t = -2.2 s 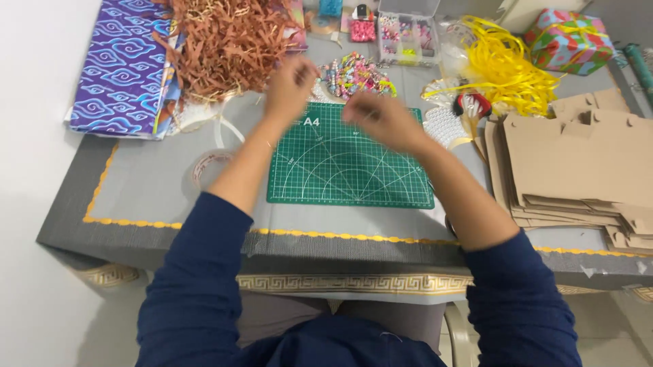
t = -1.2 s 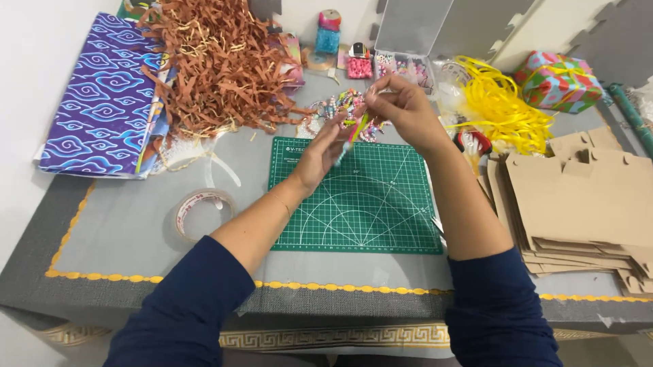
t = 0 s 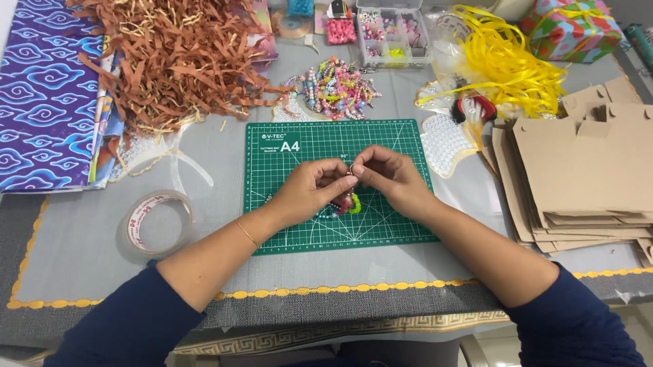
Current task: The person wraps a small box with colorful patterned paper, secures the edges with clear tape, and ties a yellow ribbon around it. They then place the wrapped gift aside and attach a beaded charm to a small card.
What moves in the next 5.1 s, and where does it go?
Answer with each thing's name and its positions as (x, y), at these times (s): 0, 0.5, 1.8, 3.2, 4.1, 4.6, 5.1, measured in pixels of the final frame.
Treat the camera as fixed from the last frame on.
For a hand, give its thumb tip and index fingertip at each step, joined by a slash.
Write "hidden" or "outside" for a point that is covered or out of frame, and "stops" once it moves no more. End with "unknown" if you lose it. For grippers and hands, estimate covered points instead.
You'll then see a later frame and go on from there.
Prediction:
colorful beaded charm with metal clasp: (344, 202) (348, 199) (363, 187) (378, 195) (380, 198) (395, 199) (396, 195)
pink backing card: hidden hidden (263, 28) (269, 26) (291, 18) (371, 147) (361, 196)
left hand: (356, 182)/(355, 186) (355, 182)/(358, 184) (261, 24)/(253, 21) (278, 46)/(269, 33) outside (384, 201)/(392, 200) (330, 143)/(340, 141)
right hand: (354, 169)/(353, 170) (368, 150)/(362, 157) (366, 156)/(364, 160) (362, 162)/(362, 166) (366, 157)/(366, 158) (366, 150)/(364, 157) (354, 198)/(355, 200)

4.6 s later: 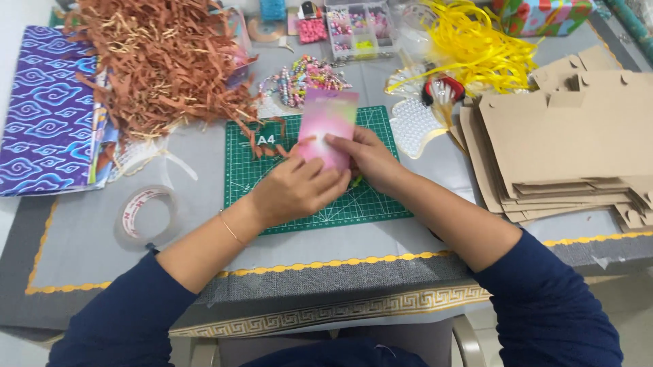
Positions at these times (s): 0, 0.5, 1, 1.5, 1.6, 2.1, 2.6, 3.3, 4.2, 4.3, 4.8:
colorful beaded charm with metal clasp: (354, 178) (353, 173) (351, 167) (335, 183) (335, 183) (330, 169) (326, 168) (329, 169) stops
pink backing card: (326, 131) (320, 177) (315, 190) (314, 205) (317, 208) (328, 205) (328, 202) (326, 199) (318, 193) stops
left hand: (338, 178)/(345, 177) (284, 129)/(301, 128) (297, 160)/(305, 142) (300, 163)/(306, 155) (303, 162)/(305, 160) (303, 168)/(304, 164) (303, 166)/(302, 160) (300, 162)/(301, 157) (294, 159)/(293, 154) stops
right hand: (326, 135)/(327, 142) (311, 178)/(315, 181) (334, 162)/(318, 149) (317, 172)/(314, 157) (318, 171)/(318, 159) (307, 173)/(307, 161) (306, 166)/(304, 151) (314, 160)/(308, 155) (308, 173)/(306, 169) stops

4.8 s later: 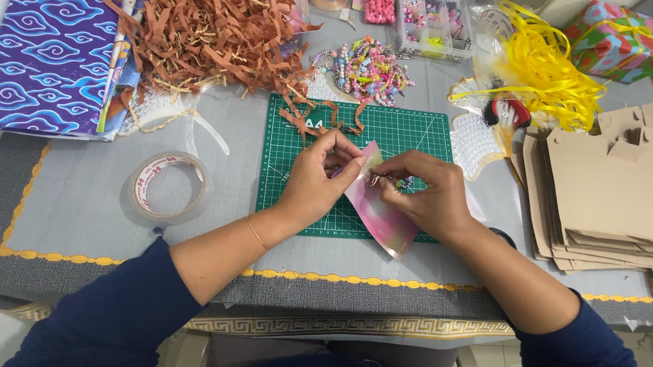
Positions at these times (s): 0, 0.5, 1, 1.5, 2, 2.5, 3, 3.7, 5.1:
colorful beaded charm with metal clasp: (401, 183) (401, 183) (405, 183) (406, 182) (399, 180) (395, 181) (375, 187) (364, 197) (361, 194)
pink backing card: (381, 204) (381, 204) (383, 201) (386, 201) (383, 188) (380, 177) (357, 181) (365, 197) (364, 196)
left hand: (362, 160)/(360, 156) (361, 162)/(361, 156) (362, 166)/(361, 155) (368, 173)/(361, 158) (360, 165)/(351, 155) (356, 161)/(350, 142) (343, 143)/(338, 123) (347, 189)/(344, 188) (373, 214)/(385, 179)
right hand: (377, 180)/(375, 171) (378, 179)/(376, 170) (380, 177)/(380, 168) (381, 175)/(382, 168) (380, 170)/(382, 166) (378, 172)/(380, 169) (380, 193)/(375, 184) (379, 183)/(373, 171) (403, 147)/(397, 135)

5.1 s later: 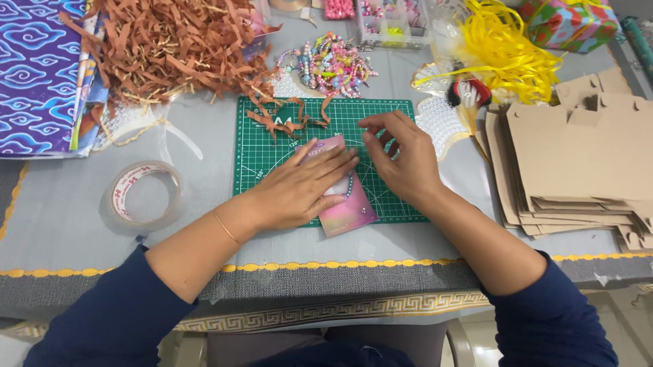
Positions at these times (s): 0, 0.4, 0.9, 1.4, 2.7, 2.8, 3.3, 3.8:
clear plastic sleeve: hidden hidden (462, 43) (354, 131) (318, 190) (317, 186) (317, 184) (312, 183)
left hand: (345, 200)/(355, 167) (346, 200)/(360, 157) (333, 169)/(342, 124) (286, 108)/(325, 116) (342, 173)/(346, 161) (341, 171)/(346, 161) (335, 169)/(341, 153) (327, 169)/(336, 151)
right hand: (368, 134)/(360, 123) (404, 106)/(395, 96) (479, 11)/outside (377, 143)/(364, 143) (390, 142)/(396, 143) (450, 256)/(445, 270) (437, 269)/(442, 287) (360, 119)/(354, 116)

